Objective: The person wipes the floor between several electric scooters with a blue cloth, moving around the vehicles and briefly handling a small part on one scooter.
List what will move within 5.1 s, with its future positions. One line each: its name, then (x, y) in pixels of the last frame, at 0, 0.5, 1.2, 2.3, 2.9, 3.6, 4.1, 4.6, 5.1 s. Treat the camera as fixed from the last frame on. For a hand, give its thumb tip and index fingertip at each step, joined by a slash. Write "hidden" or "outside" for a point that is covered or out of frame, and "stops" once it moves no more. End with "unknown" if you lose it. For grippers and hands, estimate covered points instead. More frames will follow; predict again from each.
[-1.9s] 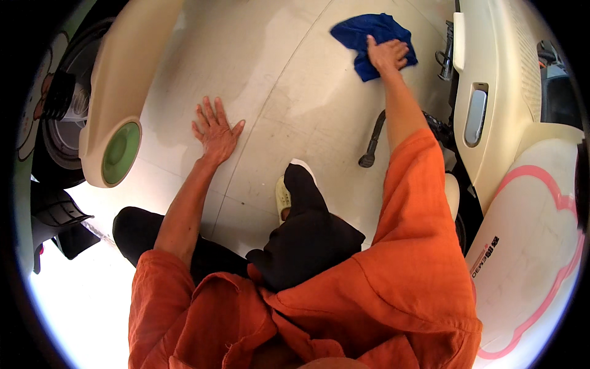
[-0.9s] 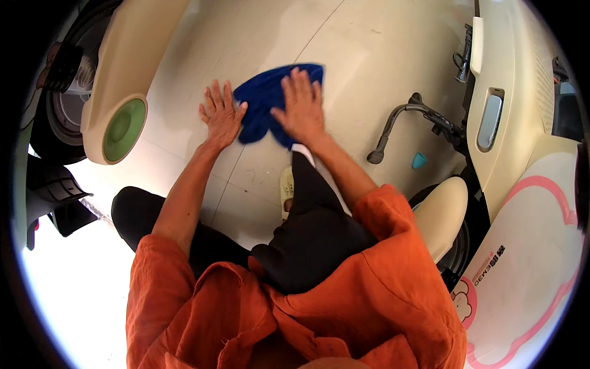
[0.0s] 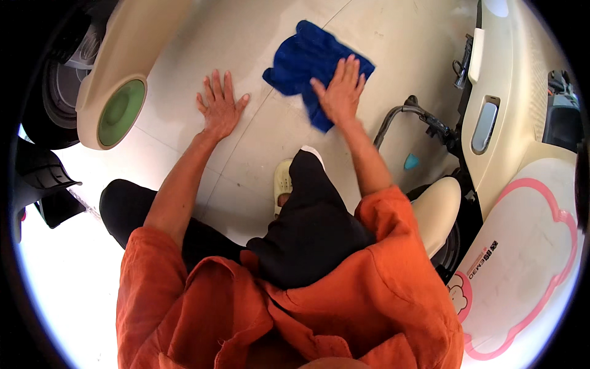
blue cloth: (315, 66) (349, 41) (359, 38) (355, 38) (355, 36) (349, 40) (364, 21) (297, 48) (348, 51)
right hand: (313, 81)/(344, 60) (346, 47)/(373, 38) (356, 34)/(388, 30) (352, 35)/(381, 37) (355, 33)/(384, 36) (351, 38)/(381, 34) (361, 14)/(394, 10) (296, 60)/(306, 32) (357, 50)/(378, 36)

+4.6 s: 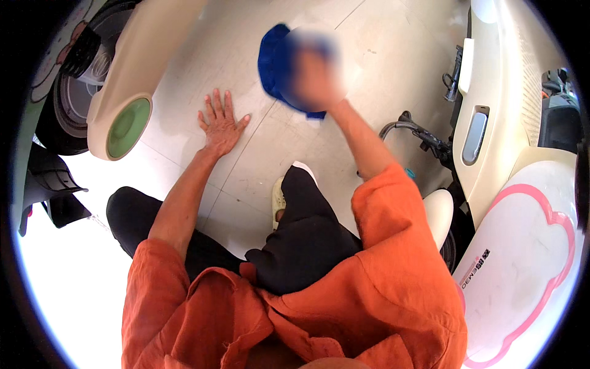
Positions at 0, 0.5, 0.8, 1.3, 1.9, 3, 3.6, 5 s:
blue cloth: (291, 68) (341, 69) (325, 62) (335, 65) (343, 60) (318, 44) (268, 95) (338, 71)
right hand: (290, 80)/(299, 52) (349, 67)/(370, 52) (325, 66)/(346, 51) (331, 75)/(357, 61) (339, 65)/(364, 55) (315, 42)/(335, 21) (269, 124)/(279, 95) (345, 55)/(371, 52)

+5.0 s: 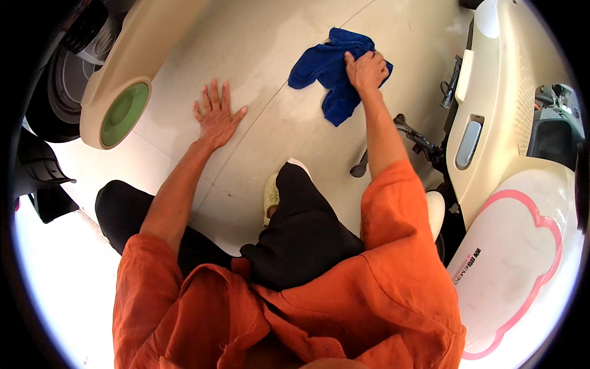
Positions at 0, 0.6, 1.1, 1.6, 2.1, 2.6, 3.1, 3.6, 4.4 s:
blue cloth: (338, 70) (345, 64) (347, 64) (345, 62) (346, 60) (345, 59) (318, 32) (289, 8) (349, 52)

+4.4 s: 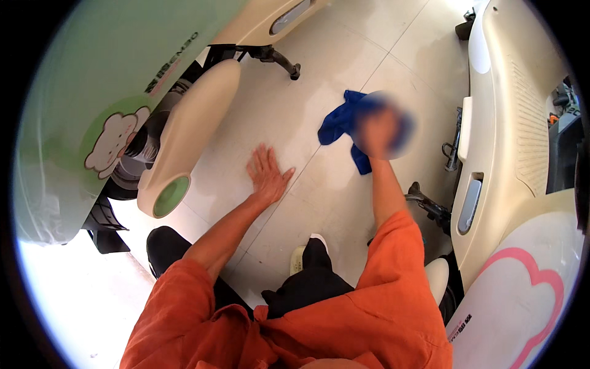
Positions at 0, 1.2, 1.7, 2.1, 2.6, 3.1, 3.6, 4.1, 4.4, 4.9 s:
blue cloth: (362, 125) (299, 61) (331, 58) (334, 46) (336, 46) (344, 73) (344, 150) (369, 122) (320, 142) (300, 185)
left hand: (295, 169)/(269, 145) (309, 159)/(284, 125) (312, 156)/(287, 120) unknown
right hand: (362, 113)/(384, 103) (286, 59)/(286, 41) (335, 60)/(347, 46) (334, 41)/(348, 30) (330, 35)/(348, 26) (342, 74)/(363, 65) (342, 155)/(366, 142) (369, 110)/(396, 107) (307, 148)/(326, 129) (285, 199)/(293, 174)

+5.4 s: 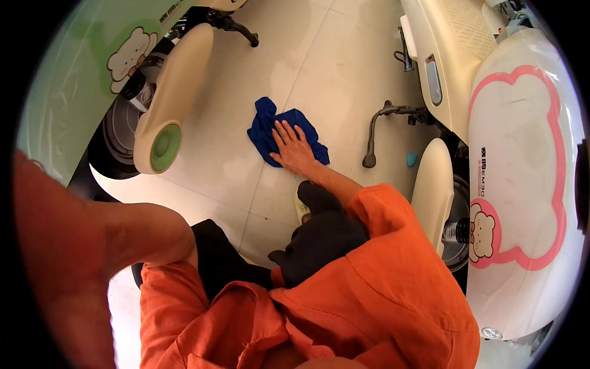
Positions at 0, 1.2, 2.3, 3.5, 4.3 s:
blue cloth: hidden (321, 96) (326, 88) (336, 28) (284, 72)

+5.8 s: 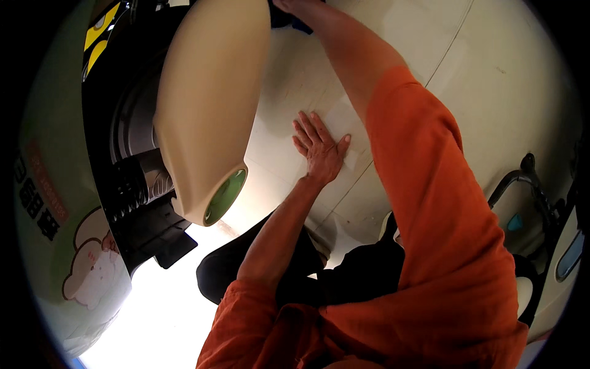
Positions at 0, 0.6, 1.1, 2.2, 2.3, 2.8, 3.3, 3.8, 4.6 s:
blue cloth: (295, 15) (289, 81) (448, 67) (510, 97) (501, 88) (353, 51) (318, 169) (454, 58) (316, 158)
left hand: (349, 140)/(311, 115) (342, 136)/(323, 109) (332, 193)/(336, 165) (278, 231)/(281, 206) (281, 233)/(285, 208) (296, 232)/(302, 206) (293, 211)/(294, 188) (294, 201)/(294, 181) (308, 211)/(311, 187)
right hand: outside (285, 98)/(273, 78) (444, 78)/(465, 65) (497, 97)/(505, 102) (488, 73)/(494, 79) (328, 48)/(342, 21) (322, 184)/(308, 166) (467, 58)/(481, 42) (324, 173)/(316, 159)

